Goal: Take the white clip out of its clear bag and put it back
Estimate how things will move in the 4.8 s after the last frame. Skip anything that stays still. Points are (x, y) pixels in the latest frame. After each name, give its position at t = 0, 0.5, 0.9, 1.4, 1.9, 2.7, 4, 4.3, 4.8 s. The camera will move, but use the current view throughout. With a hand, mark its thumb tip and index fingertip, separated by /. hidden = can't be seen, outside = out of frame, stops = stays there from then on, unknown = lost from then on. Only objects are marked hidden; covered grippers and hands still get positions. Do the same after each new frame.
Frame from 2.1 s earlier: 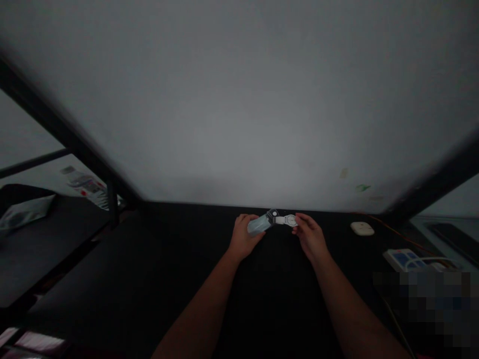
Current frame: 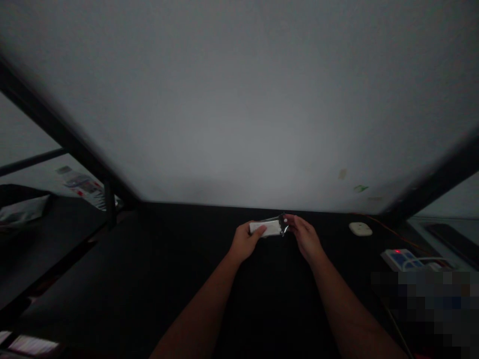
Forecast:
right hand: (292, 215)/(286, 216) (279, 227)/(276, 230) (284, 222)/(277, 227) (281, 226)/(277, 235) (282, 225)/(276, 236) (278, 227)/(278, 238) (276, 227)/(273, 238) (275, 229)/(274, 239) (284, 225)/(280, 221)

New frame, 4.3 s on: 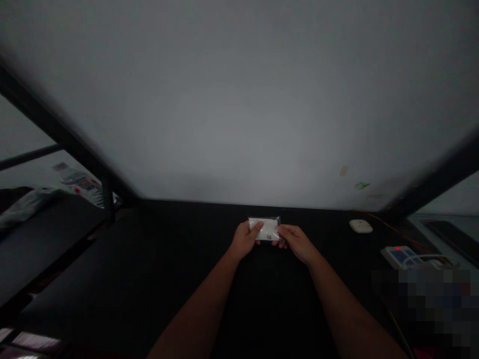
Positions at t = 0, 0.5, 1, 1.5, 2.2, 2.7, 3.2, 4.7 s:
clear plastic bag with backing card: (264, 229) (271, 222) (268, 227) stops
left hand: (264, 221)/(263, 229) (262, 222)/(263, 224) (264, 233)/(263, 222) (261, 228)/(257, 218) (231, 279)/(229, 256) (221, 313)/(216, 285) (220, 312)/(216, 286) (257, 251)/(252, 229)
right hand: (275, 226)/(273, 236) (284, 223)/(279, 219) (281, 226)/(278, 222) (283, 222)/(284, 214) (310, 274)/(307, 259) (320, 325)/(319, 298) (320, 325)/(320, 298) (283, 255)/(285, 230)

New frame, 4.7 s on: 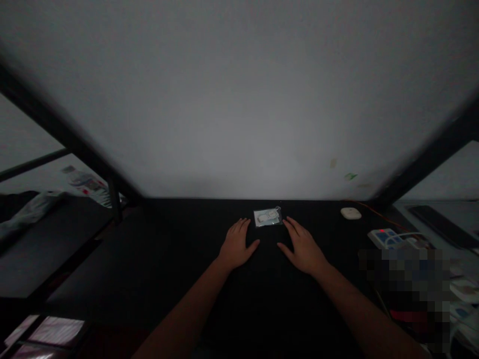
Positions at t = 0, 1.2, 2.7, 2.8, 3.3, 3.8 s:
left hand: (257, 239)/(251, 220) (257, 219)/(258, 215) (257, 215)/(254, 220) (257, 214)/(254, 221) (257, 215)/(256, 219) (256, 213)/(259, 214)
right hand: (280, 241)/(281, 220) (276, 216)/(275, 209) (280, 214)/(279, 219) (283, 212)/(282, 218) (280, 220)/(274, 219) (280, 212)/(277, 216)

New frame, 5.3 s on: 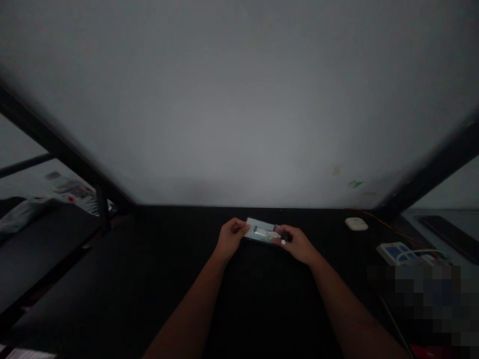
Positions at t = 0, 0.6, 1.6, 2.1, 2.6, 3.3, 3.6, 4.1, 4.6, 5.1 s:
white clip: (267, 234) (278, 222) (270, 228) (269, 226) (268, 230) (269, 228) (269, 227) (270, 228) (272, 227) (280, 220)
left hand: (251, 226)/(245, 226) (246, 224)/(241, 223) (258, 233)/(259, 225) (258, 231)/(259, 224) (257, 227)/(256, 236) (257, 228)/(258, 232) (259, 229)/(258, 230) (257, 228)/(255, 229) (262, 243)/(260, 227) (257, 236)/(249, 223)
right hand: (272, 240)/(274, 235) (286, 223)/(288, 222) (279, 227)/(278, 223) (277, 231)/(275, 220) (276, 226)/(281, 237) (277, 228)/(276, 229) (281, 224)/(277, 225) (279, 226)/(278, 225) (281, 225)/(280, 223) (288, 219)/(289, 218)

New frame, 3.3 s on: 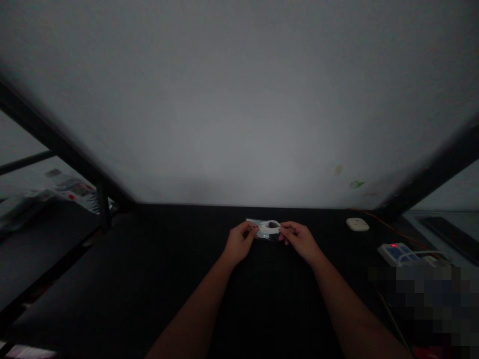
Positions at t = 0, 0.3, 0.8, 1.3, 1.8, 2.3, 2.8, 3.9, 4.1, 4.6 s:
clear plastic bag with backing card: (260, 230) (260, 230) (260, 230) (261, 231) (255, 227) (253, 223) (257, 226) (266, 232) stops
white clip: (269, 227) (270, 227) (271, 228) (273, 226) (281, 220) (280, 218) (279, 221) (267, 230) (266, 228) hidden
left hand: (258, 227)/(259, 231) (260, 228)/(259, 229) (257, 227)/(255, 229) (262, 243)/(260, 227) (257, 236)/(250, 222) (258, 229)/(247, 216) (262, 234)/(256, 219) (260, 245)/(264, 224) (256, 240)/(261, 225) (263, 232)/(260, 231)
right hand: (278, 228)/(276, 228) (282, 224)/(278, 224) (280, 226)/(279, 225) (282, 224)/(281, 223) (289, 218)/(290, 217) (289, 218)/(289, 216) (288, 218)/(287, 216) (277, 232)/(272, 222) (275, 235)/(272, 222) (289, 217)/(283, 215)

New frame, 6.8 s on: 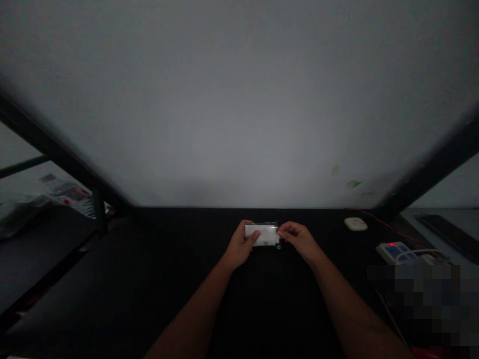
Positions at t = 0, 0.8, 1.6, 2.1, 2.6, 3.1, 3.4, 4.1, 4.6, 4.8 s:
left hand: (260, 230)/(256, 228) (262, 230)/(255, 231) (259, 229)/(255, 228) (259, 229)/(256, 229) (258, 232)/(257, 220) (258, 237)/(257, 221) (258, 237)/(252, 216) (221, 309)/(221, 279) (210, 327)/(212, 298) (209, 326)/(212, 297)
right hand: (276, 232)/(279, 233) (274, 232)/(272, 240) (278, 228)/(276, 239) (273, 232)/(267, 233) (279, 228)/(271, 222) (281, 231)/(272, 222) (286, 230)/(285, 210) (320, 323)/(317, 291) (331, 334)/(325, 305) (331, 334)/(326, 305)

